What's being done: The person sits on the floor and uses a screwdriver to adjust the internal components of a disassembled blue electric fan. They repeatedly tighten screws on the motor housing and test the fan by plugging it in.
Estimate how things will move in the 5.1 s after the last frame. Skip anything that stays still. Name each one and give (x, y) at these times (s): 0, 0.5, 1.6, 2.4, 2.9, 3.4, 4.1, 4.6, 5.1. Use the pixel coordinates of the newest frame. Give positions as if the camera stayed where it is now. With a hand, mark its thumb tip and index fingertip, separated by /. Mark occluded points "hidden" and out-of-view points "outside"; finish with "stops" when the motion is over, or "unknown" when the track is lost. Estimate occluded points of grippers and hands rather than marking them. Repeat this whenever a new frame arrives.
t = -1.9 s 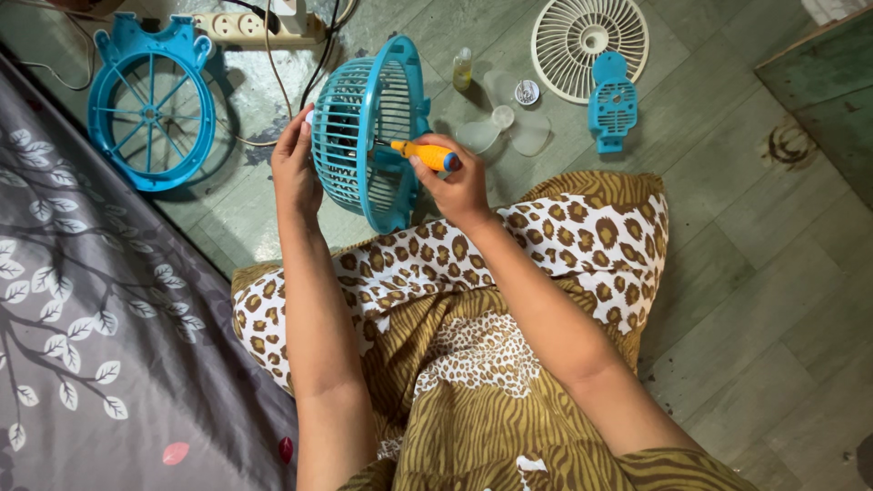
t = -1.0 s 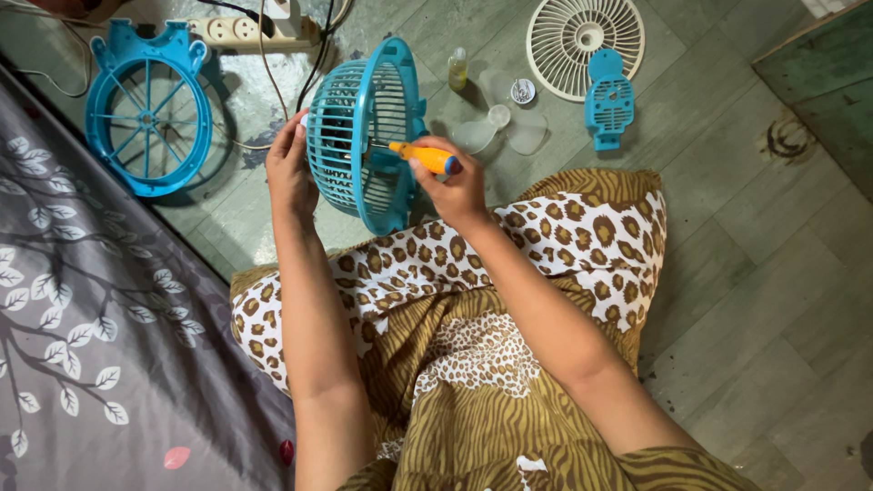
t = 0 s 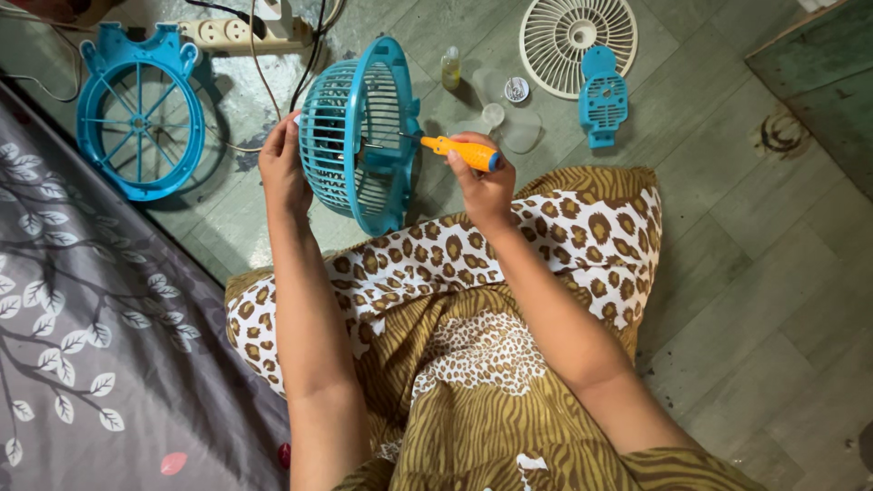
blue fan housing with motor: (359, 138) (357, 138) (339, 129) (361, 162) (364, 163) (345, 173) (352, 177) (358, 173) (361, 176)
orange-handled screwdriver: (454, 150) (471, 148) (475, 188) (462, 196) hidden hidden (475, 198) (480, 142) (375, 150)
small white plastic knob: (296, 120) hidden hidden hidden hidden hidden (290, 238) stops
left hand: (291, 123)/(301, 112) (283, 119)/(301, 118) (305, 170)/(256, 145) (308, 185)/(317, 185) (311, 184)/(315, 180) (300, 180)/(268, 174) (339, 196)/(324, 178) (364, 202)/(349, 189) (370, 203)/(355, 194)
right hand: (453, 153)/(456, 139) (465, 148)/(470, 141) (485, 186)/(479, 182) (429, 152)/(428, 131) (380, 180)/(362, 160) (379, 160)/(364, 144) (490, 210)/(487, 185) (488, 152)/(496, 125) (403, 146)/(410, 127)

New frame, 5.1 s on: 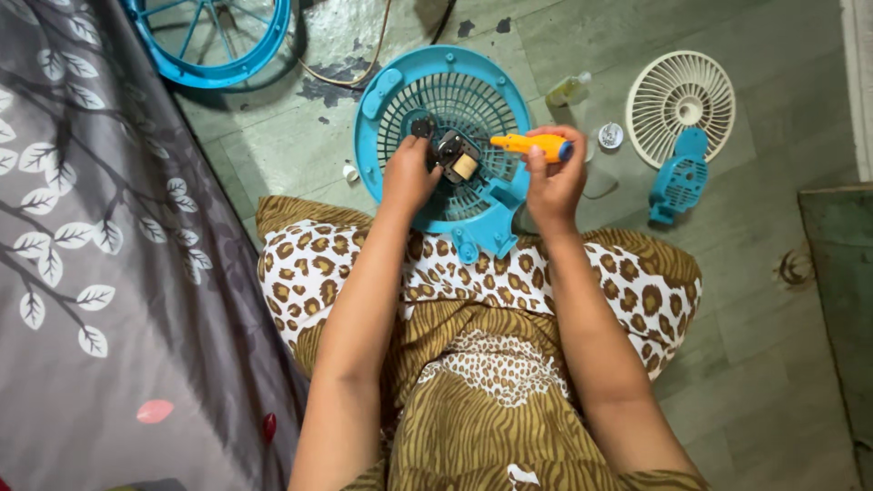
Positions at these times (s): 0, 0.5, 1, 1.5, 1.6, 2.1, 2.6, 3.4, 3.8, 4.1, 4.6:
orange-handled screwdriver: (524, 145) (495, 136) (485, 134) (482, 136) (481, 137) (487, 133) (485, 137) (491, 132) (471, 130) (470, 129) (480, 121)
right hand: (535, 146)/(550, 131) (498, 143)/(511, 124) (486, 140)/(499, 120) (483, 141)/(496, 122) (482, 141)/(496, 123) (488, 136)/(502, 117) (485, 141)/(499, 121) (489, 134)/(504, 114) (468, 141)/(470, 112) (475, 143)/(466, 119) (460, 124)/(486, 109)

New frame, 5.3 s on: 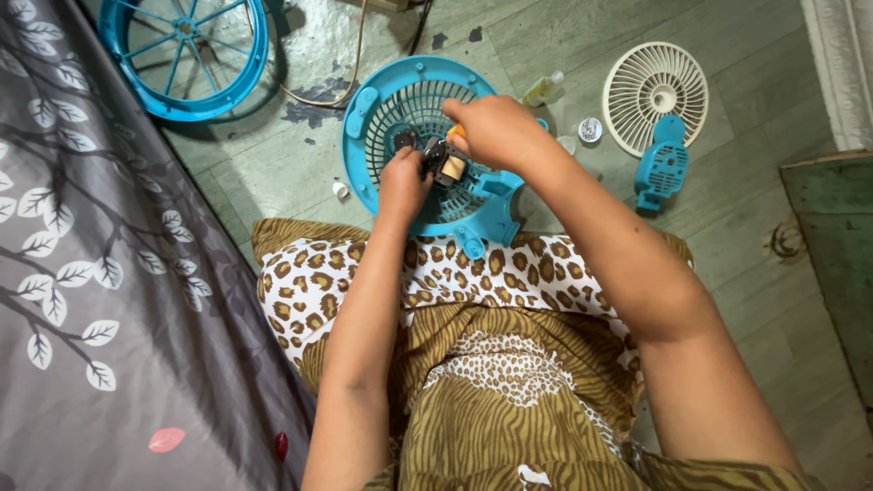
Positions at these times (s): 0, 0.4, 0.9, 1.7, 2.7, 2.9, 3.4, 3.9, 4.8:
orange-handled screwdriver: (456, 132) (449, 138) (447, 126) (464, 146) (471, 147) (457, 150) hidden hidden hidden
left hand: (429, 174)/(425, 161) (432, 173)/(424, 162) (450, 215)/(451, 214) (405, 180)/(396, 148) (408, 181)/(407, 164) stops
right hand: (450, 140)/(453, 118) (449, 146)/(449, 123) (441, 134)/(452, 104) (458, 152)/(474, 128) (467, 152)/(484, 129) (456, 161)/(467, 133) (444, 155)/(437, 146) (450, 170)/(442, 169) (444, 176)/(440, 173)

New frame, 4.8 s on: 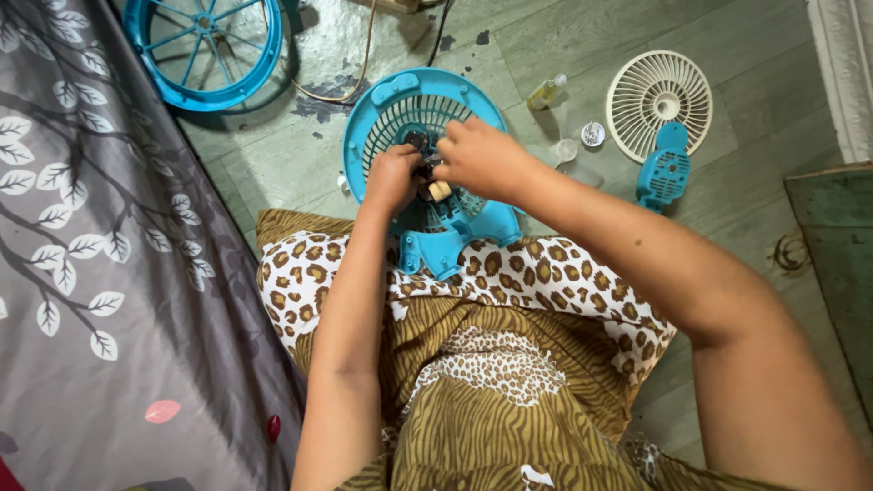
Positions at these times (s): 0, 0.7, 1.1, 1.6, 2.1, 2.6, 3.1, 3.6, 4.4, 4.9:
orange-handled screwdriver: hidden hidden (455, 150) (459, 152) (459, 144) (452, 220) (448, 210) (489, 160) (471, 143) (464, 136)
right hand: (455, 174)/(452, 171) (445, 183)/(446, 173) (459, 152)/(458, 138) (466, 146)/(465, 137) (456, 133)/(471, 122) (463, 163)/(460, 139) (431, 250)/(441, 229) (494, 162)/(501, 149) (471, 150)/(473, 123) (474, 140)/(464, 121)

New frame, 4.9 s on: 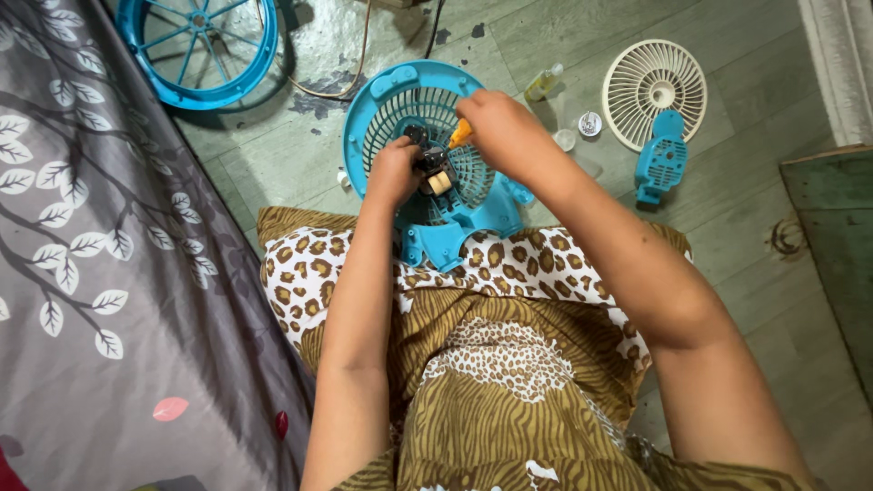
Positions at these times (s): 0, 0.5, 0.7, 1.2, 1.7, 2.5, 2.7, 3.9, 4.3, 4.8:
left hand: (419, 174)/(420, 160) (465, 154)/(465, 94) (467, 144)/(468, 103) (466, 146)/(471, 121) (468, 144)/(466, 123) (469, 151)/(472, 130) (468, 150)/(466, 130) (468, 149)/(465, 122) stops
right hand: (473, 135)/(462, 117) (466, 145)/(452, 127) (463, 140)/(459, 123) (475, 134)/(452, 122) (468, 136)/(470, 115) (498, 139)/(479, 124) (484, 140)/(474, 118) (469, 124)/(476, 93) (468, 127)/(470, 89) (462, 127)/(473, 86)

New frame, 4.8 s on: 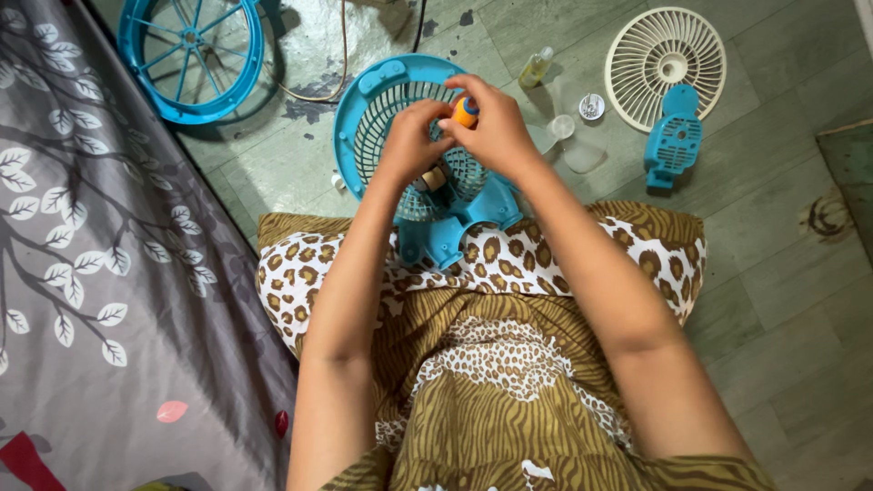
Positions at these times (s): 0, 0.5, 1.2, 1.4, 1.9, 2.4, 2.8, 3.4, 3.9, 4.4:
orange-handled screwdriver: (462, 116) (468, 115) (520, 106) (532, 114) (530, 165) (503, 182) (495, 191) (525, 173) stops
left hand: (455, 138)/(452, 112) (426, 144)/(439, 121) (435, 155)/(439, 150) (437, 153)/(440, 148) (437, 143)/(433, 139) (438, 151)/(435, 147) (436, 146)/(438, 142) (397, 160)/(384, 126) (411, 160)/(411, 140) (417, 169)/(422, 158)
right hand: (444, 123)/(451, 81) (466, 117)/(469, 77) (533, 94)/(553, 58) (550, 99)/(570, 65) (518, 117)/(528, 95) (479, 144)/(481, 134) (471, 157)/(470, 151) (434, 157)/(450, 148) stops

